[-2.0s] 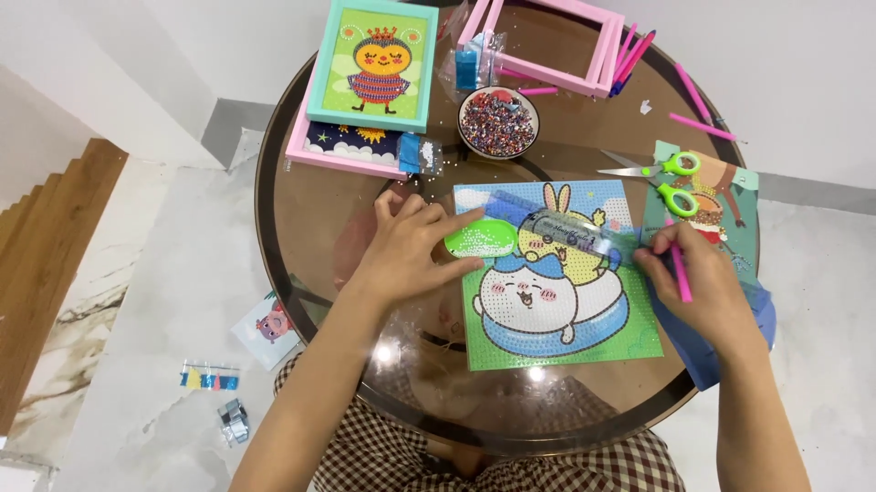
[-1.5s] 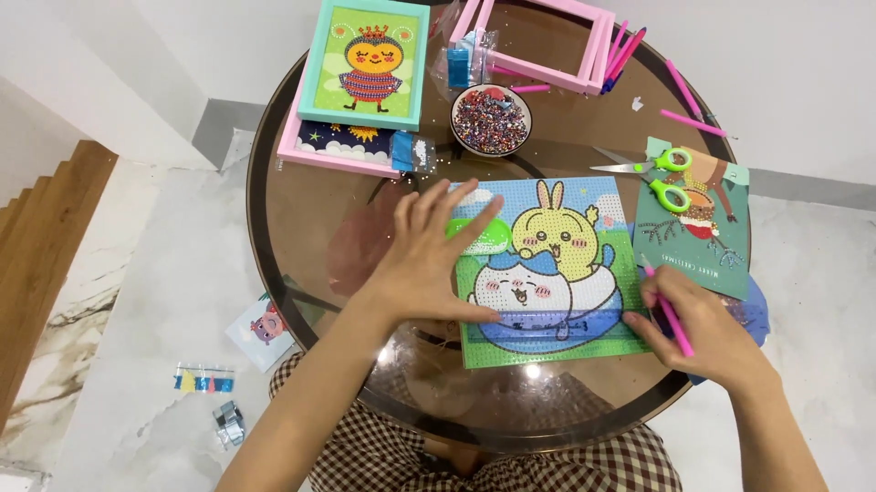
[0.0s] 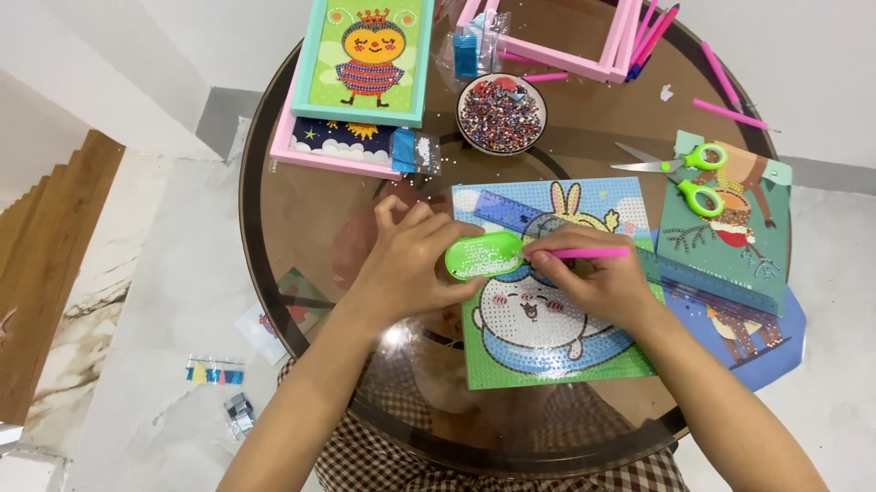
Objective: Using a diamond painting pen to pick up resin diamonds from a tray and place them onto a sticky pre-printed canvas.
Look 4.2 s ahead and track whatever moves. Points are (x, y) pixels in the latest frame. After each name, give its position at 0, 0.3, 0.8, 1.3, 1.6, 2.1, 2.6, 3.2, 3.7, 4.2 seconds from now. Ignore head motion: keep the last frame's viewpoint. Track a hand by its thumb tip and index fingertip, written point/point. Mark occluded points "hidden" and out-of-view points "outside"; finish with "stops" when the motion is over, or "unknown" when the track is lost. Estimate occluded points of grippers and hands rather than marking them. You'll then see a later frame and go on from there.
pink diamond painting pen: (578, 253) (575, 254) (578, 245) (571, 254) (574, 252) (577, 249) (577, 300) (566, 315) stops
right hand: (536, 254)/(524, 252) (536, 254)/(523, 256) (541, 247)/(529, 250) (539, 252)/(526, 251) (539, 250)/(528, 250) (543, 249)/(528, 249) (538, 313)/(526, 322) (534, 326)/(522, 325) unknown

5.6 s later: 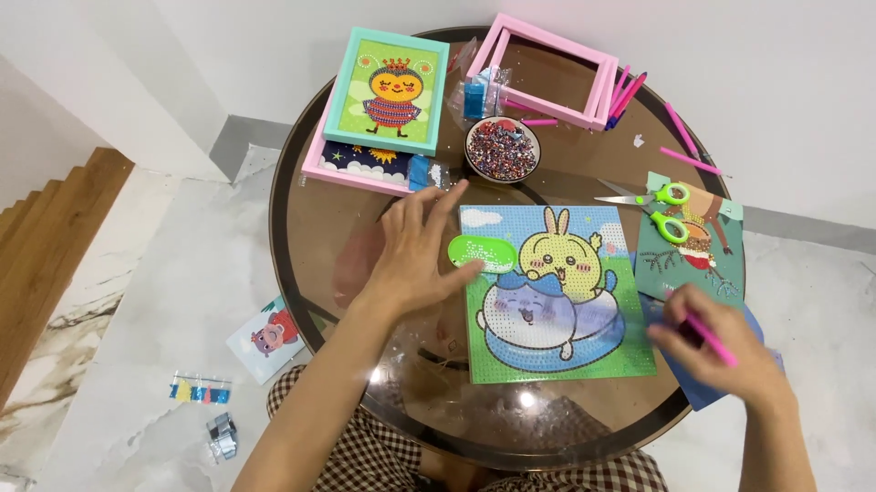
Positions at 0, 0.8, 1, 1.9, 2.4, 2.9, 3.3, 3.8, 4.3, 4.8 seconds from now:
pink diamond painting pen: (706, 336) (704, 297) (736, 289) (565, 293) (556, 272) (550, 276) (558, 272) (564, 297) (561, 299) (559, 303)
transparent blue ruler: (630, 314) (635, 317) (651, 312) (589, 246) stops
green-handled scissors: (650, 204) (661, 180) stops
green reindeer Christmas card: (691, 242) (706, 226) (703, 219) stops
left hand: (482, 269)/(464, 186) (484, 272)/(470, 207) (485, 282)/(472, 216) (482, 284)/(478, 241) (487, 277)/(486, 237) stops
right hand: (654, 332)/(681, 329) (650, 312)/(677, 301) (675, 295)/(704, 283) (536, 280)/(521, 259) (518, 267)/(508, 261) (517, 266)/(508, 264) (522, 262)/(512, 261) (529, 307)/(517, 313) stops

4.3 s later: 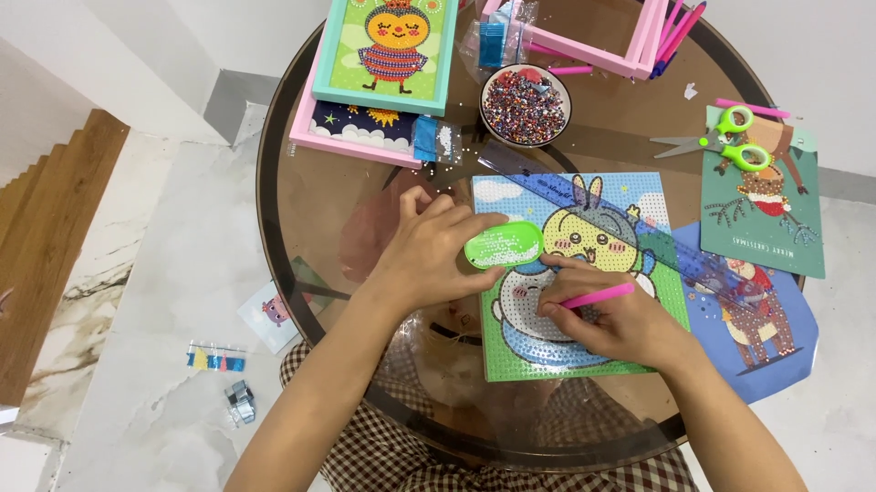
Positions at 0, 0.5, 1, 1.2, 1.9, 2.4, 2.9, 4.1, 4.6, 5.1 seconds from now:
pink diamond painting pen: (590, 298) (587, 302) (581, 306) (585, 303) (785, 288) (734, 283) (777, 297) (742, 252) (593, 249) (581, 252)
green diamond tray: (504, 246) (505, 246) (501, 243) (503, 244) (532, 275) (532, 275) (527, 272) (509, 250) stops
transparent blue ruler: (621, 223) (621, 223) (621, 223) (621, 223) (621, 223) (621, 223) (663, 232) (672, 240) (645, 228) (645, 228)
left hand: (500, 268)/(501, 221) (500, 267)/(501, 221) (500, 267)/(499, 221) (501, 269)/(500, 219) (578, 423)/(618, 384) outside (504, 278)/(493, 247) (508, 277)/(494, 226) stops
right hand: (551, 309)/(537, 314) (550, 311)/(537, 313) (543, 312)/(537, 318) (552, 308)/(544, 318) (743, 241)/(721, 232) (713, 257)/(722, 247) (732, 274)/(762, 279) (708, 223)/(696, 204) (542, 252)/(533, 251) (536, 247)/(524, 245)

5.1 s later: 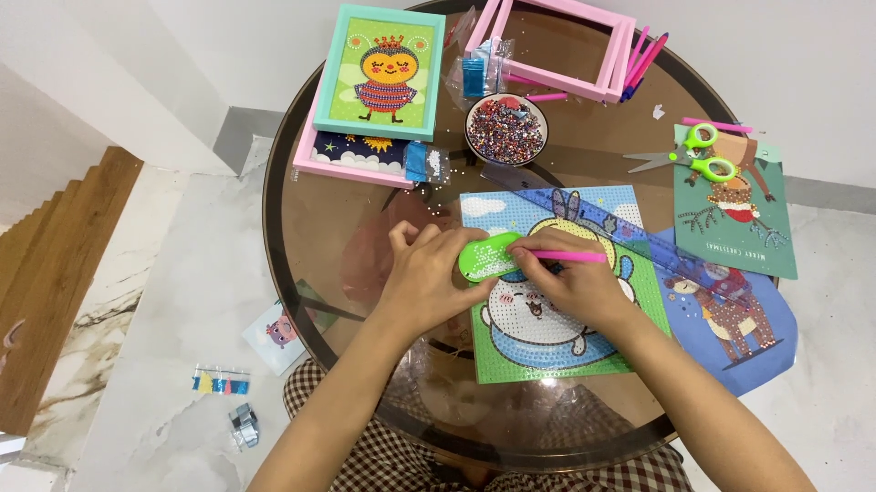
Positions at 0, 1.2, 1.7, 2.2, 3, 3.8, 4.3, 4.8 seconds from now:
pink diamond painting pen: (561, 256) (569, 246) (571, 244) (584, 247) (569, 301) (566, 302) (669, 265) (696, 279)
left hand: (489, 282)/(483, 237) (490, 283)/(481, 239) (490, 282)/(480, 239) (490, 282)/(479, 238) (488, 281)/(476, 239) (486, 279)/(475, 237) (488, 275)/(477, 231) (482, 260)/(453, 200)
right hand: (520, 253)/(509, 251) (530, 242)/(522, 244) (531, 244)/(522, 245) (535, 254)/(524, 257) (532, 321)/(520, 330) (531, 322)/(518, 329) (606, 247)/(586, 239) (673, 261)/(692, 254)

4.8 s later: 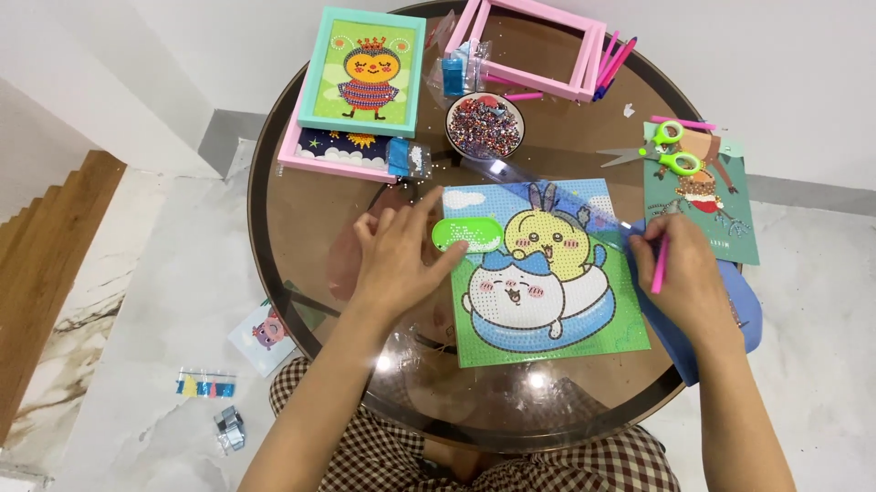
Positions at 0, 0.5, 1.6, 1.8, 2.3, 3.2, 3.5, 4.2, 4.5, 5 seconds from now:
pink diamond painting pen: (661, 260) (677, 313) (584, 253) (550, 237) (528, 247) (545, 235) (547, 235) (549, 235) (562, 239) (565, 309)
transparent blue ruler: (602, 219) (618, 310) (594, 224) stops
left hand: (464, 245)/(435, 189) (486, 322)/(475, 202) (470, 259)/(458, 214) (468, 259)/(456, 216) (465, 259)/(459, 215) (465, 258)/(458, 216) stops
right hand: (641, 243)/(656, 237) (640, 306)/(659, 298) (553, 233)/(537, 218) (519, 225)/(504, 219) (501, 242)/(491, 236) (518, 225)/(510, 225) (521, 225)/(511, 224) (519, 225)/(511, 226) (531, 229)/(523, 231) (532, 308)/(522, 302)

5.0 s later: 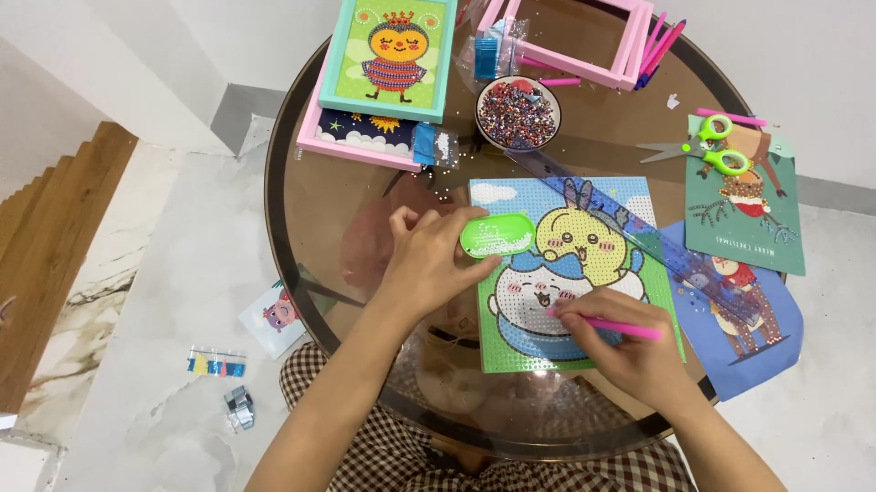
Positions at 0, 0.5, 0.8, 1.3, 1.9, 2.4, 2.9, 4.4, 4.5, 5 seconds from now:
pink diamond painting pen: (605, 324) (598, 340) (597, 340) (590, 338) (757, 302) (776, 304) (731, 271) (762, 248) (734, 259) (577, 236)
transparent blue ruler: (632, 227) (632, 227) (632, 227) (632, 227) (632, 227) (632, 227) (660, 234) stops
right hand: (567, 321)/(557, 313) (558, 338)/(553, 327) (557, 338)/(553, 330) (555, 337)/(551, 324) (719, 284)/(701, 271) (764, 288)/(746, 277) (690, 270)/(716, 272) (742, 229)/(751, 233) (722, 242)/(708, 206) (545, 240)/(536, 243)

